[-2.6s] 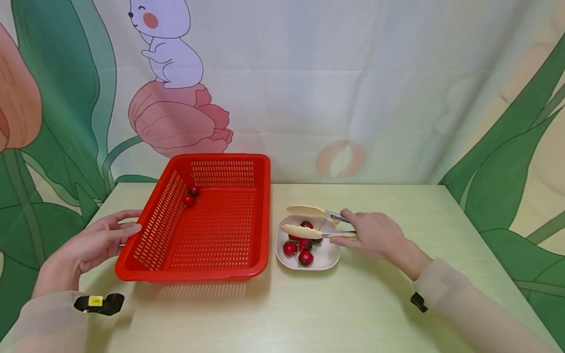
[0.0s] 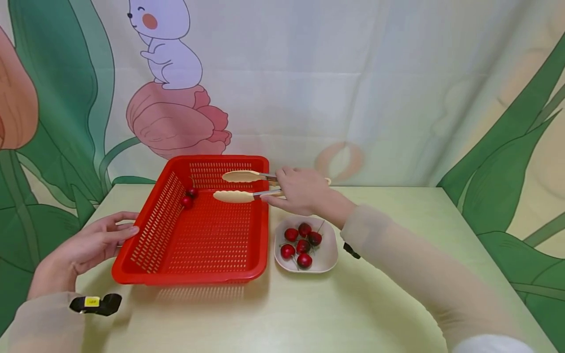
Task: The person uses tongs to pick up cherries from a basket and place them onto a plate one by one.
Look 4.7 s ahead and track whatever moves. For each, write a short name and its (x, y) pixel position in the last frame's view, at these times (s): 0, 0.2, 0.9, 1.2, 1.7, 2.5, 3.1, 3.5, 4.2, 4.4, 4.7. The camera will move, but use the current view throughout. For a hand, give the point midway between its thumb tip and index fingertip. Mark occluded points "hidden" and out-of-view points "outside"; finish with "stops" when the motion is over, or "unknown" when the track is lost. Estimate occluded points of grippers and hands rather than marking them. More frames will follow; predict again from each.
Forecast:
metal tongs with cream tips: (267, 186) (259, 187) (230, 195) (225, 196) (221, 199) (216, 208) (218, 208) (221, 200) (224, 194) (230, 191) (240, 189)
red cherry: (186, 202) (186, 202) (186, 202) (186, 202) (186, 202) (181, 214) (184, 215) (186, 202) (188, 194) (193, 189) (202, 185)
right hand: (268, 191) (260, 190) (233, 196) (227, 198) (222, 200) (222, 208) (222, 210) (225, 201) (229, 196) (235, 195) (244, 194)

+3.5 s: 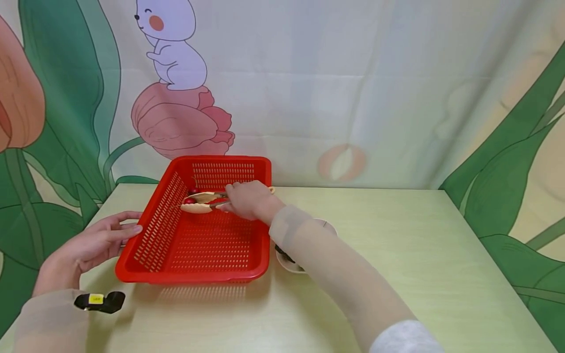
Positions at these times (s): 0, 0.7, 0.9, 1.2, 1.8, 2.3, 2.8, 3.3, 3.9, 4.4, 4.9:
metal tongs with cream tips: (223, 200) (227, 194) (233, 191) (243, 190) (255, 191) (269, 191) (285, 193) (314, 205) (334, 217) (336, 219) (332, 212)
red cherry: (189, 202) (191, 194) (196, 189) (206, 185) (218, 186) (232, 185) (247, 183) (277, 195) (298, 205) (319, 232) (319, 232)
right hand: (228, 202) (231, 196) (237, 196) (246, 194) (258, 197) (271, 198) (287, 200) (312, 211) (329, 221) (330, 220) (325, 214)

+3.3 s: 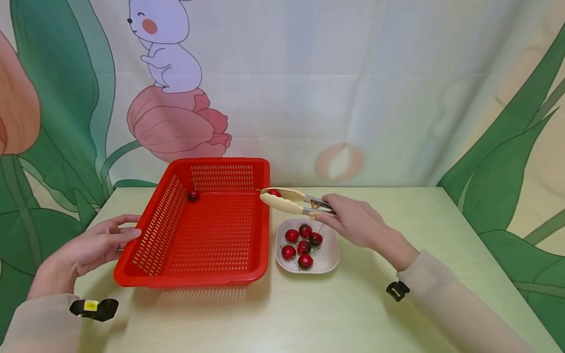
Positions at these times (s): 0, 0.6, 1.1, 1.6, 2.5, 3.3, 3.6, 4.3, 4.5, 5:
metal tongs with cream tips: (312, 205) (332, 216) (334, 219) (329, 212) (306, 196) (281, 183) (269, 184) (250, 190) (244, 194) (233, 196)
red cherry: (275, 195) (295, 205) (317, 231) (317, 231) (317, 231) (317, 231) (317, 231) hidden hidden hidden
right hand: (309, 211) (327, 221) (328, 220) (323, 214) (304, 202) (283, 191) (271, 190) (249, 195) (243, 197) (233, 200)

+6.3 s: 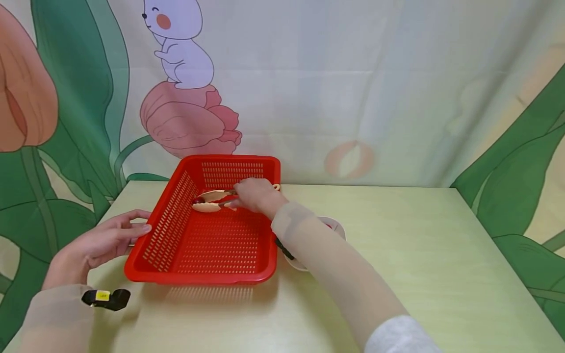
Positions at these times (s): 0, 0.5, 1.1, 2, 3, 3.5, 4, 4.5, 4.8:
metal tongs with cream tips: (233, 198) (232, 201) (232, 200) (242, 186) (271, 181) (295, 184) (327, 198) (347, 223) (350, 232)
dark red cherry: (200, 200) (198, 204) (198, 203) (202, 185) (229, 175) (253, 174) (283, 187) (303, 214) (298, 229)
right hand: (235, 201) (235, 203) (233, 200) (244, 189) (276, 186) (299, 190) (325, 203) (342, 222) (346, 230)

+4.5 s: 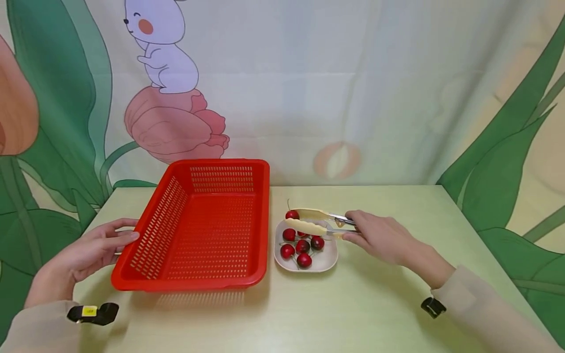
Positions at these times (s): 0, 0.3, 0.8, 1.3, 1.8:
metal tongs with cream tips: (335, 225) (339, 233) (348, 226) (365, 218) (371, 226)
dark red cherry: (292, 217) (287, 232) stops
right hand: (331, 223) (335, 231) (340, 225) (355, 221) (360, 230)

